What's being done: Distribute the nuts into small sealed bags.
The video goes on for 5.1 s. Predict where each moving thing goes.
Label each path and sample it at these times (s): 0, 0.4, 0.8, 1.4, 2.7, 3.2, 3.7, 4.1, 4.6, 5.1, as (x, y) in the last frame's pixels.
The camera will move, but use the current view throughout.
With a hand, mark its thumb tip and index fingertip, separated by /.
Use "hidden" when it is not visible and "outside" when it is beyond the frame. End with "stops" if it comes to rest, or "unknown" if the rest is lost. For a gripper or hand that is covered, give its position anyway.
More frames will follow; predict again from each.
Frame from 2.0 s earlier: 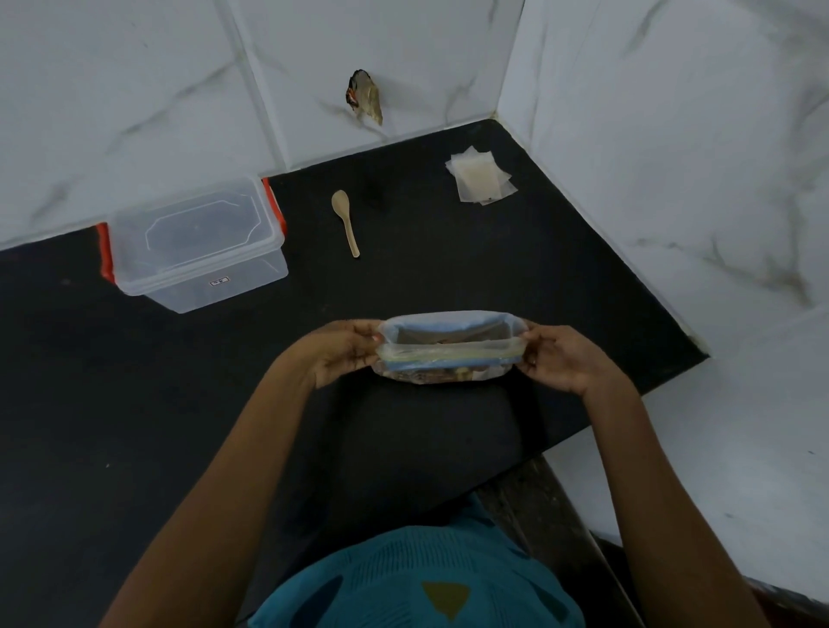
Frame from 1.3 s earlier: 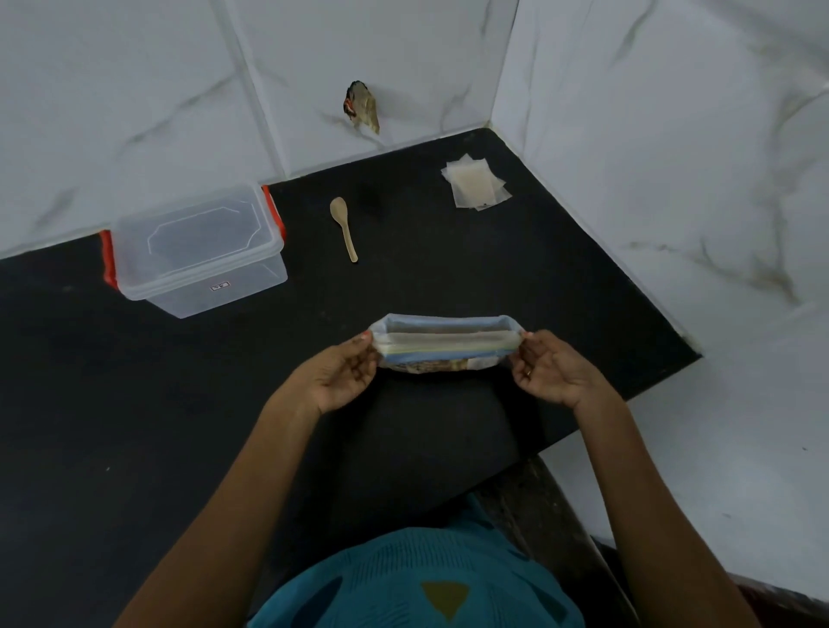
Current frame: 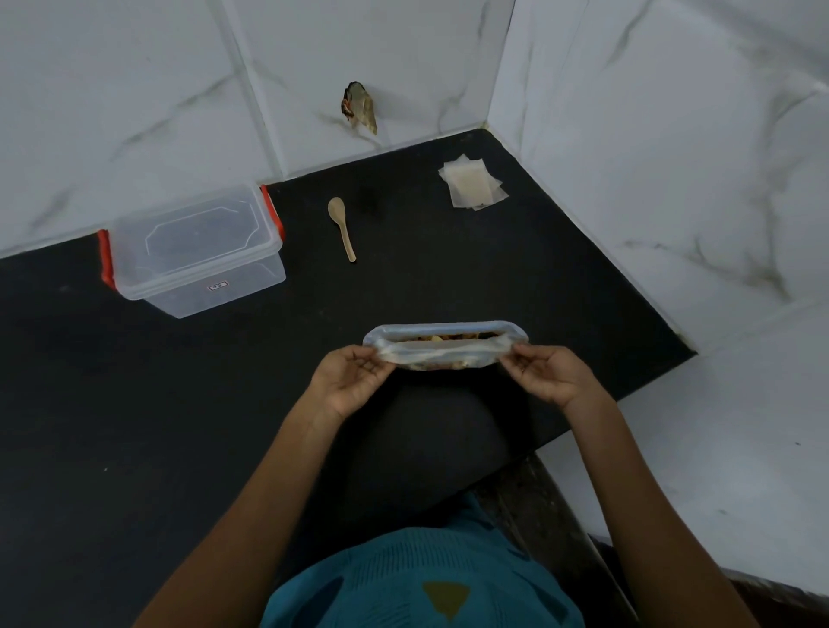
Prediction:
left hand: (377, 352)/(391, 343) (374, 321)/(392, 331) (365, 320)/(398, 335) (391, 350)/(365, 330) (389, 335)/(399, 326) (394, 321)/(392, 293) (384, 319)/(386, 308) (369, 334)/(372, 342) (373, 342)/(377, 336) (389, 346)/(386, 359)
right hand: (510, 350)/(499, 338) (506, 338)/(495, 337) (510, 340)/(496, 342) (505, 339)/(514, 319) (495, 361)/(494, 337) (488, 326)/(485, 312) (491, 331)/(496, 322) (499, 343)/(499, 345) (506, 345)/(501, 343) (492, 351)/(496, 367)

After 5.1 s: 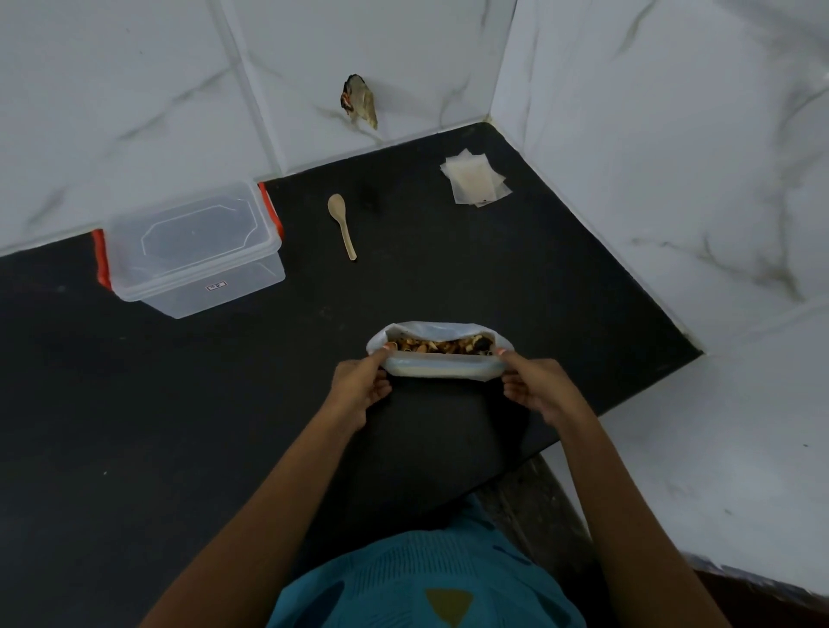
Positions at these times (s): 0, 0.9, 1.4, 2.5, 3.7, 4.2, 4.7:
large plastic bag of mixed nuts: (440, 350) (444, 346) (446, 354) (450, 368) (440, 361) (440, 354) (458, 350)
left hand: (391, 348)/(388, 361) (395, 356)/(406, 347) (403, 345)/(408, 346) (406, 336)/(411, 331) (419, 363)/(397, 372) (404, 361)/(400, 357) (433, 357)/(425, 343)
right hand: (495, 352)/(500, 369) (500, 361)/(489, 350) (491, 365)/(491, 353) (511, 354)/(506, 345) (464, 338)/(465, 321) (467, 332)/(462, 326) (481, 333)/(482, 327)

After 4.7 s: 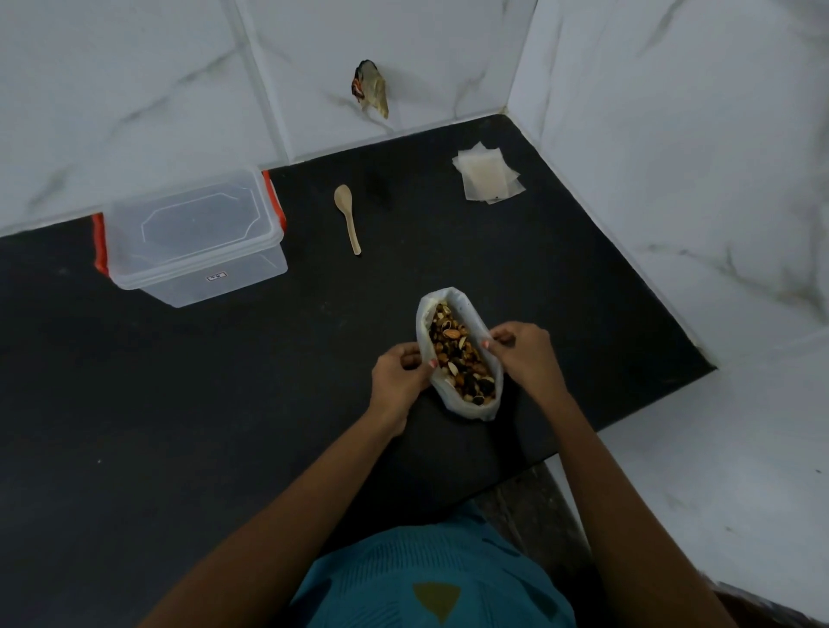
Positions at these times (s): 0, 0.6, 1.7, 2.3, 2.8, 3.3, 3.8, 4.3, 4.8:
small clear zip bag: (486, 174) (486, 174) (485, 165) (450, 228) (367, 360) (351, 377) (365, 379) (369, 357) (384, 352)
left hand: (433, 360)/(426, 345) (414, 268)/(415, 262) (466, 175)/(462, 175) (417, 236)/(419, 229) (344, 350)/(331, 324) (352, 363)/(361, 361) (355, 362)/(351, 371) (407, 381)/(352, 299) (415, 364)/(382, 318)
right hand: (485, 337)/(487, 331) (486, 265)/(480, 260) (496, 172)/(507, 162) (472, 205)/(471, 195) (403, 342)/(395, 341) (357, 374)/(359, 367) (401, 350)/(388, 348) (397, 336)/(377, 333) (375, 362)/(383, 325)

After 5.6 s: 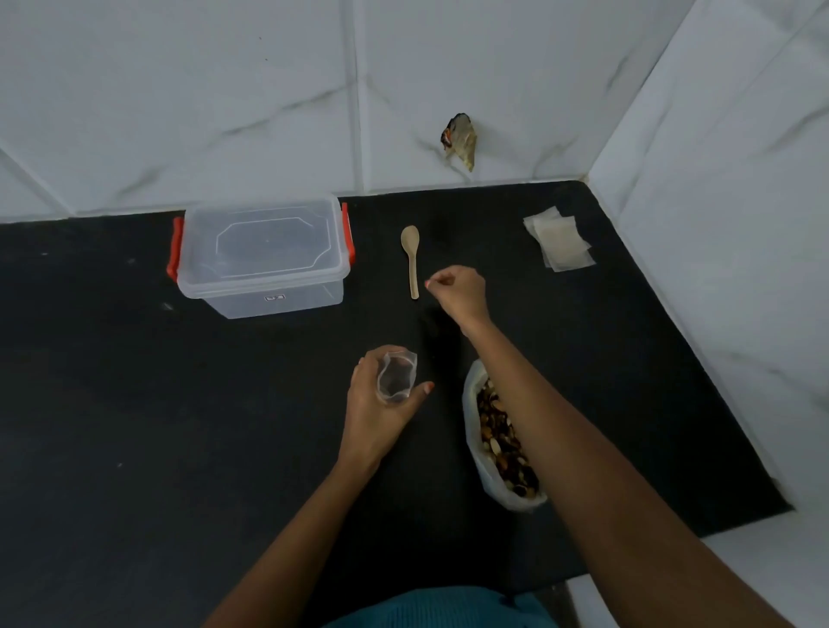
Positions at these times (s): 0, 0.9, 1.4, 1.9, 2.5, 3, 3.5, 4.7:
small clear zip bag: (396, 377) (414, 406) (456, 442) (464, 441) (465, 440) (464, 440) (461, 439) (472, 431)
wooden spoon: (412, 260) (491, 312) (575, 435) (545, 436) (556, 438) (563, 438) (575, 443) (509, 452)
left hand: (430, 385)/(409, 351) (445, 412)/(429, 385) (481, 450)/(474, 426) (489, 449)/(481, 422) (490, 452)/(479, 420) (489, 454)/(475, 416) (490, 460)/(468, 412) (516, 448)/(489, 401)
right hand: (428, 281)/(427, 281) (509, 330)/(509, 322) (591, 445)/(592, 430) (550, 447)/(545, 433) (580, 439)/(574, 433) (588, 444)/(582, 438) (606, 453)/(598, 448) (513, 463)/(507, 442)

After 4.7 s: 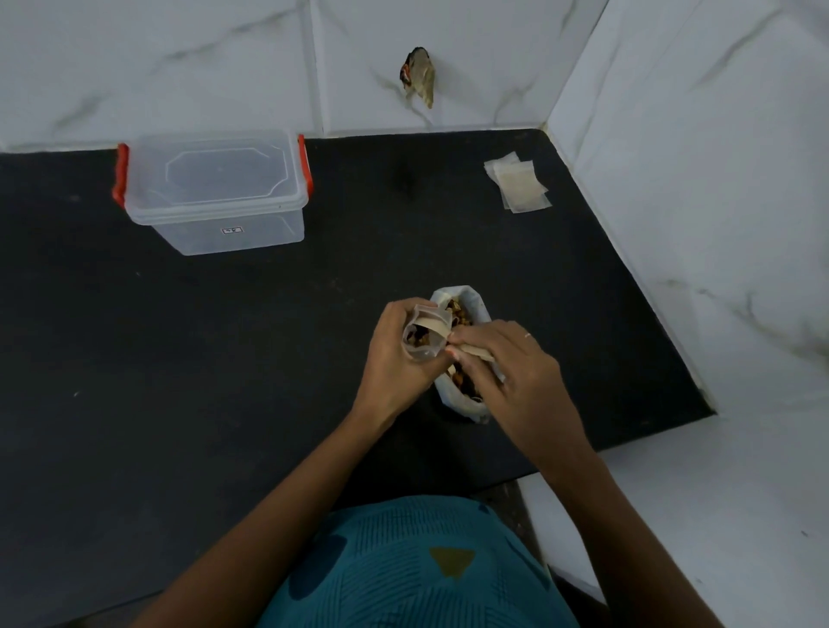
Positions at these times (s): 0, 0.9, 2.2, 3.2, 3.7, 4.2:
small clear zip bag: (425, 333) (425, 330) (423, 352) stops
wooden spoon: (456, 339) (472, 331) (500, 339) (487, 338) (494, 343) (490, 336)
left hand: (465, 344)/(441, 306) (462, 347)/(438, 302) (451, 363)/(436, 331) stops
right hand: (459, 347)/(454, 331) (486, 335)/(482, 319) (526, 339)/(515, 338) (500, 336)/(492, 331) (520, 342)/(513, 344) (509, 334)/(502, 331)

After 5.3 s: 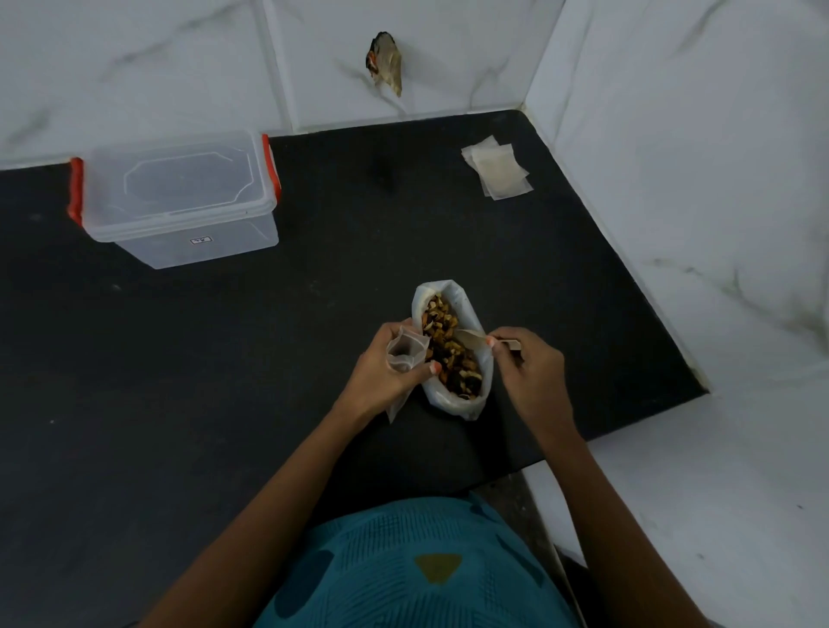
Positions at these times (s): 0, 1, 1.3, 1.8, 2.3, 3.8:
small clear zip bag: (407, 352) (408, 354) (408, 353) (406, 351) (414, 342) (405, 324)
wooden spoon: (479, 338) (492, 345) (483, 349) (500, 341) (477, 327) (454, 335)
left hand: (437, 363)/(421, 331) (439, 364)/(425, 331) (440, 364)/(427, 332) (435, 364)/(417, 320) (445, 357)/(420, 317) (434, 336)/(413, 300)
right hand: (494, 341)/(487, 331) (518, 341)/(512, 342) (504, 346)/(496, 349) (531, 339)/(523, 338) (509, 316)/(497, 316) (470, 359)/(470, 336)

